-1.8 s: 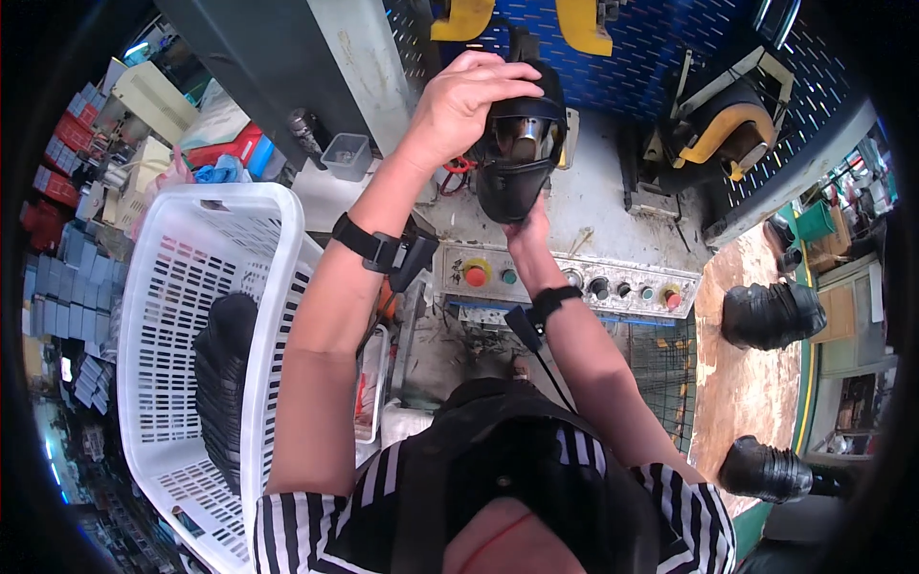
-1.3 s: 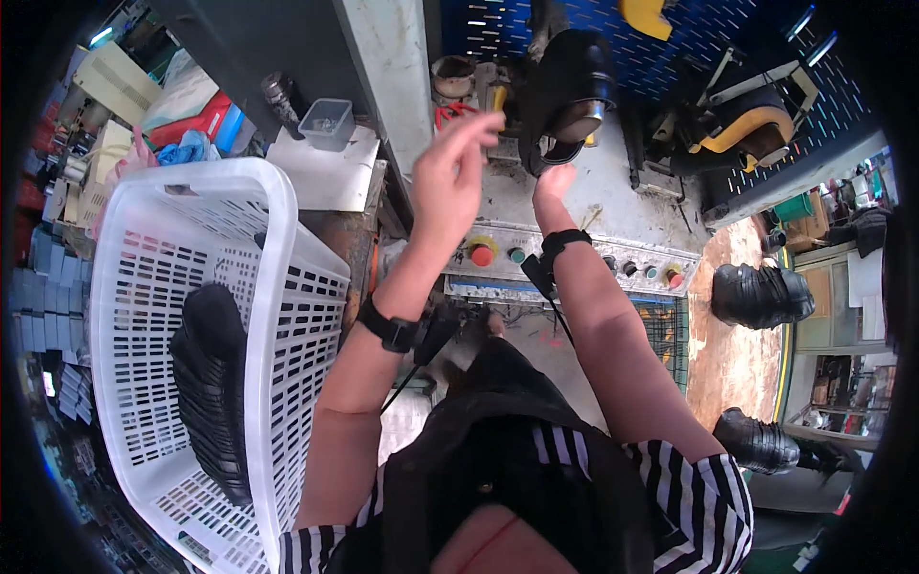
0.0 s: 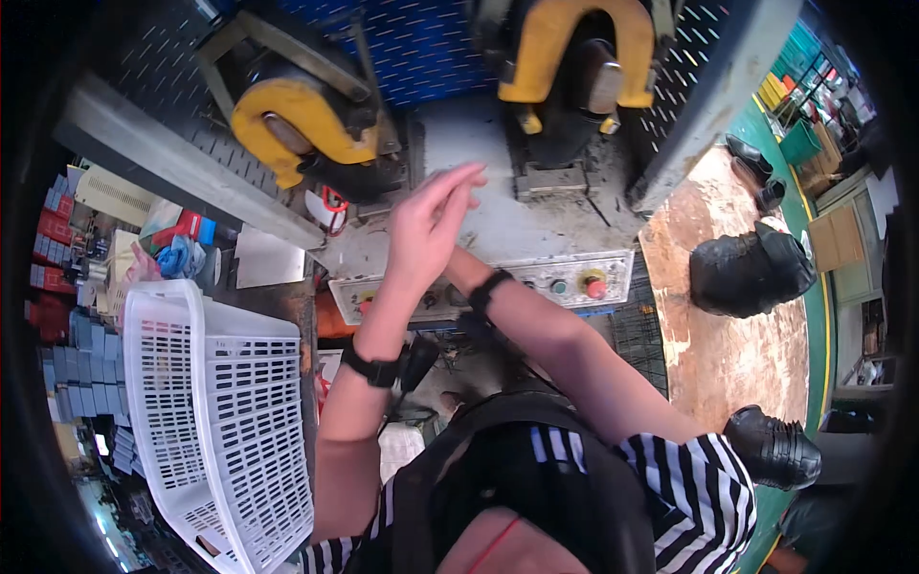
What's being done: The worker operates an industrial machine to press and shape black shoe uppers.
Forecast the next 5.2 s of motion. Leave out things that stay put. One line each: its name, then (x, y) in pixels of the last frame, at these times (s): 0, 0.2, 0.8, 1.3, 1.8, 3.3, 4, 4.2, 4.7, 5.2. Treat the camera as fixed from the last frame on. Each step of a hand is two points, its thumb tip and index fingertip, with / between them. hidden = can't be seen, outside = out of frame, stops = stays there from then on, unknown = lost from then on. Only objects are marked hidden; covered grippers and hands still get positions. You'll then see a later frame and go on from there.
black leather shoe upper: (572, 115) (572, 115) (593, 391) (768, 360) (806, 283) hidden hidden hidden hidden hidden
black leather shoe upper: hidden hidden hidden hidden hidden (203, 385) (141, 408) (284, 425) (610, 155) (581, 193)
left hand: (463, 187)/(475, 162) (542, 104)/(529, 75) (587, 383)/(618, 375) (684, 432)/(701, 421) (798, 266)/(815, 255) (239, 406)/(238, 402) (164, 408)/(163, 394) (299, 385)/(316, 375) (586, 61)/(588, 75) (584, 62)/(606, 58)
right hand: (417, 201)/(405, 211) (495, 264)/(483, 265) (654, 328)/(620, 324) (755, 373)/(762, 359) (813, 317)/(817, 302) (656, 262)/(663, 236) (215, 408)/(192, 342) (357, 403)/(354, 383) (676, 106)/(662, 106) (642, 175)/(618, 173)

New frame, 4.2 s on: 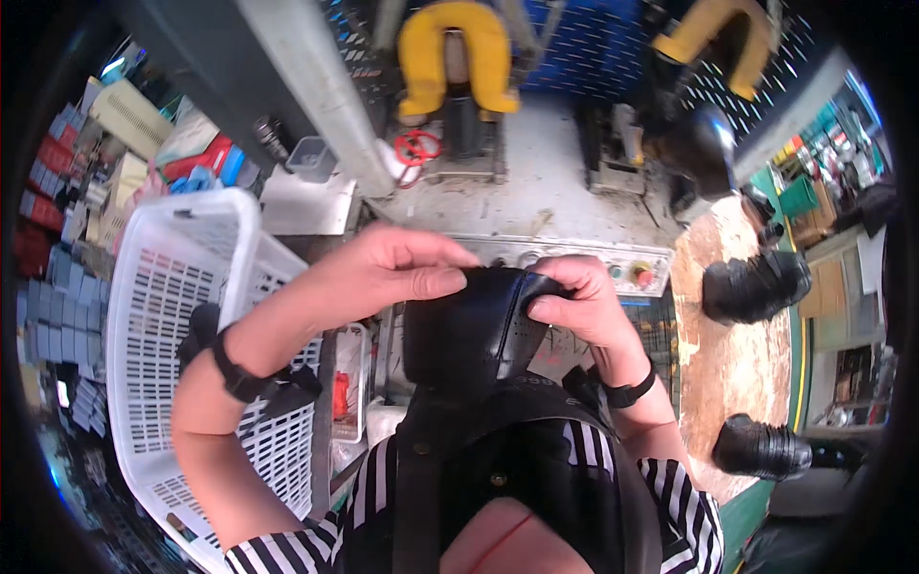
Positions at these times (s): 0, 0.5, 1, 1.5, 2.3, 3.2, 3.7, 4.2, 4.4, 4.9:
black leather shoe upper: (459, 119) (459, 119) (459, 119) (459, 119) (459, 119) (459, 119) (447, 108) (549, 253) (628, 254) (801, 406)
black leather shoe upper: (471, 327) (701, 158) (675, 186) (668, 170) (673, 144) (677, 147) (654, 126) (648, 134) stops
left hand: (455, 294)/(466, 288) (705, 88)/(701, 97) (682, 86)/(696, 88) (675, 84)/(694, 89) (683, 100)/(708, 102) (444, 228)/(450, 210) (390, 124)/(388, 104) (557, 365)/(580, 348) (599, 386)/(622, 357) (758, 434)/(775, 436)
right hand: (522, 317)/(515, 297) (743, 131)/(732, 129) (702, 178)/(682, 174) (648, 201)/(624, 197) (642, 193)/(621, 201) (648, 179)/(637, 189) (641, 159)/(624, 165) (593, 265)/(561, 250) (664, 295)/(651, 265) (800, 440)/(808, 423)

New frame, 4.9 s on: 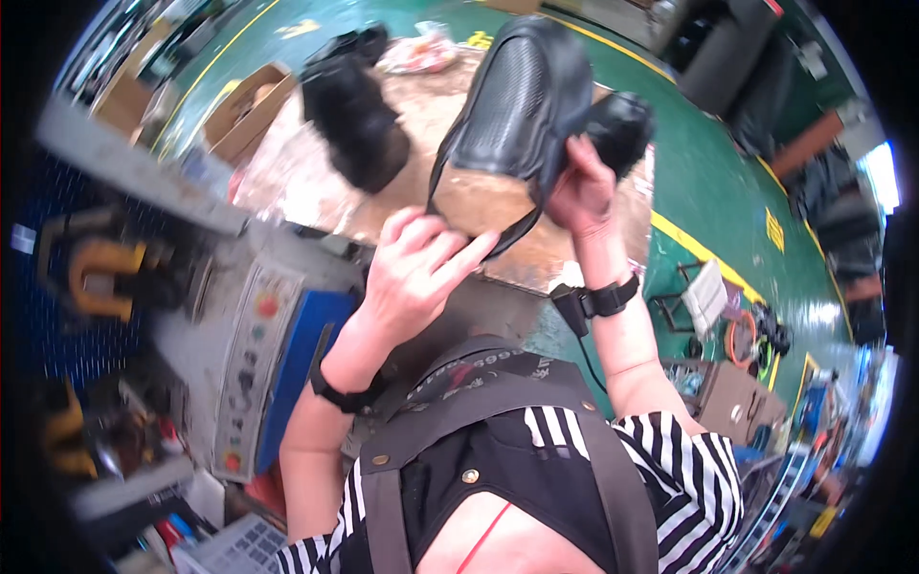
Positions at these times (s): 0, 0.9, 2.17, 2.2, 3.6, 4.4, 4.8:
black leather shoe upper: (514, 122) (594, 152) hidden hidden hidden hidden hidden
black leather shoe upper: hidden hidden outside outside (135, 475) (134, 452) (123, 443)
left hand: (466, 264)/(491, 232) (285, 388)/(283, 366) outside outside (116, 478)/(116, 469) (100, 441)/(92, 429) (106, 460)/(98, 449)
right hand: (577, 142)/(557, 114) (622, 115)/(642, 102) (204, 519)/(202, 520) (203, 530)/(200, 532) (116, 445)/(121, 443) (163, 389)/(169, 393) (162, 367)/(172, 377)

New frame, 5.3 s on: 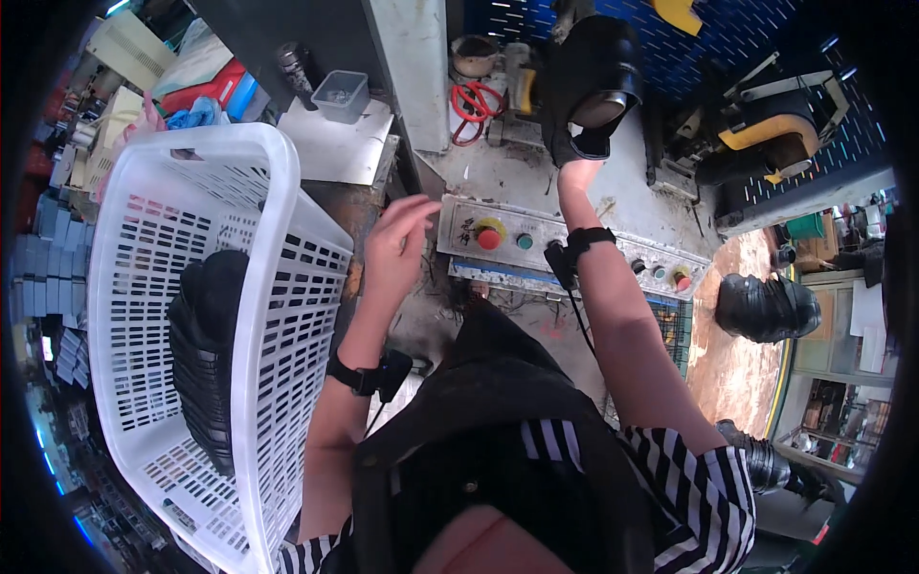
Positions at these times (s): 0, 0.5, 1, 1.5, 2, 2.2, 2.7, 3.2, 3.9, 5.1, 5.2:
black leather shoe upper: (740, 162) (740, 162) (740, 162) (758, 173) (729, 318) (763, 344) (831, 343) (802, 307) hidden hidden hidden
black leather shoe upper: (589, 86) (568, 52) (540, 89) (561, 93) stops
black leather shoe upper: hidden hidden hidden hidden hidden hidden hidden hidden (204, 336) (764, 533) (843, 450)
left hand: (424, 224)/(439, 206) (447, 250)/(464, 236) (587, 226)/(601, 209) (760, 175)/(764, 162) (708, 409)/(727, 403) (706, 427)/(729, 417) (813, 350)/(825, 351) (786, 320)/(796, 315) (182, 343)/(181, 327) (556, 396)/(576, 370) (656, 345)/(667, 322)
right hand: (578, 135)/(576, 136) (575, 98)/(557, 113) (563, 106)/(539, 113) (697, 274)/(688, 267) (733, 358)/(728, 337) (751, 381)/(754, 366) (819, 369)/(822, 355) (793, 336)/(799, 325) (561, 286)/(552, 282) (651, 388)/(652, 355) (709, 348)/(703, 325)

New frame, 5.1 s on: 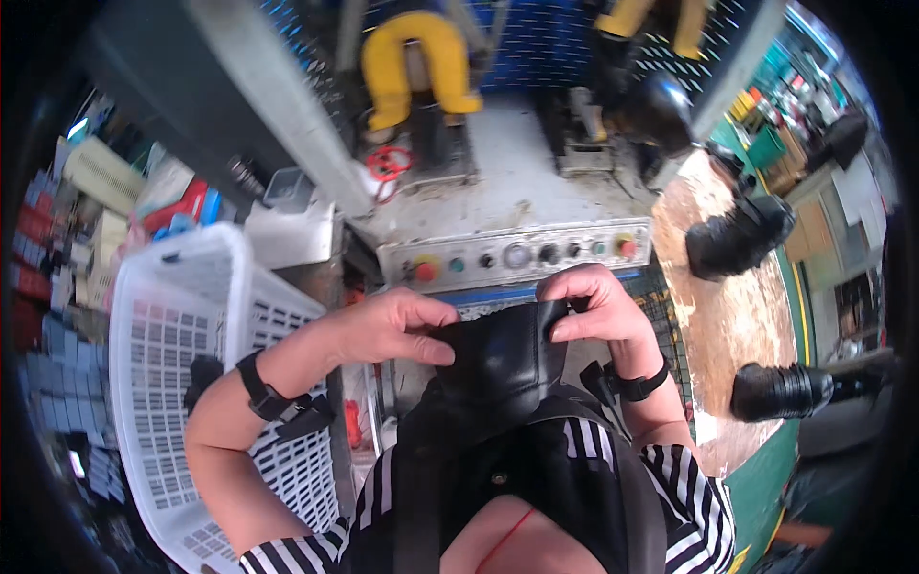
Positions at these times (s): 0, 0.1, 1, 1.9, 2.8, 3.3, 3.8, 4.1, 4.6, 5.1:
black leather shoe upper: (428, 132) (428, 132) (428, 132) (428, 132) (424, 99) (586, 252) (795, 338) (835, 396) (818, 383) hidden
black leather shoe upper: (495, 366) (679, 263) (693, 155) (641, 129) (613, 125) stops
left hand: (445, 358)/(467, 337) (535, 293)/(550, 272) (636, 66)/(654, 65) (551, 183)/(566, 168) (453, 155)/(443, 147) (570, 320)/(601, 305) (738, 387)/(755, 383) (821, 393)/(828, 392) (773, 369)/(782, 367) (188, 379)/(183, 353)
right hand: (553, 335)/(547, 306) (619, 283)/(608, 266) (664, 190)/(637, 186) (624, 167)/(628, 175) (607, 162)/(587, 168) (618, 256)/(592, 239) (794, 364)/(794, 346) (833, 424)/(833, 413) (811, 397)/(820, 393) (602, 329)/(593, 324)

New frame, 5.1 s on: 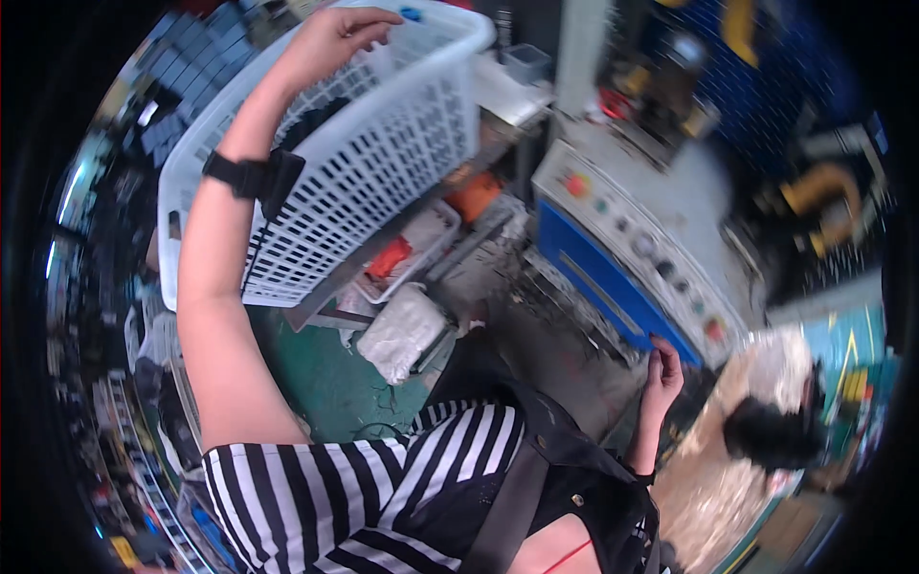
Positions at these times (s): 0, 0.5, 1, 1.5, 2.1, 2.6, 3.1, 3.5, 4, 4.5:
black leather shoe upper: hidden (342, 122) (346, 119) (342, 128) (395, 11) (659, 189) (664, 119) (668, 117) (686, 118) (708, 139)
left hand: (386, 41)/(401, 30) (333, 148)/(334, 146) (336, 141)/(338, 138) (326, 152)/(326, 152) outside (658, 128)/(662, 134) (685, 32)/(689, 42) (685, 45)/(710, 54) (674, 60)/(705, 66) (595, 127)/(611, 125)
right hand: (656, 355)/(654, 345) (561, 233)/(554, 228) (533, 200)/(528, 197) (541, 215)/(536, 211) (549, 107)/(552, 90) (694, 196)/(690, 193) (718, 81)/(709, 85) (691, 161)/(673, 151) (687, 162)/(670, 163) (683, 154)/(678, 157)

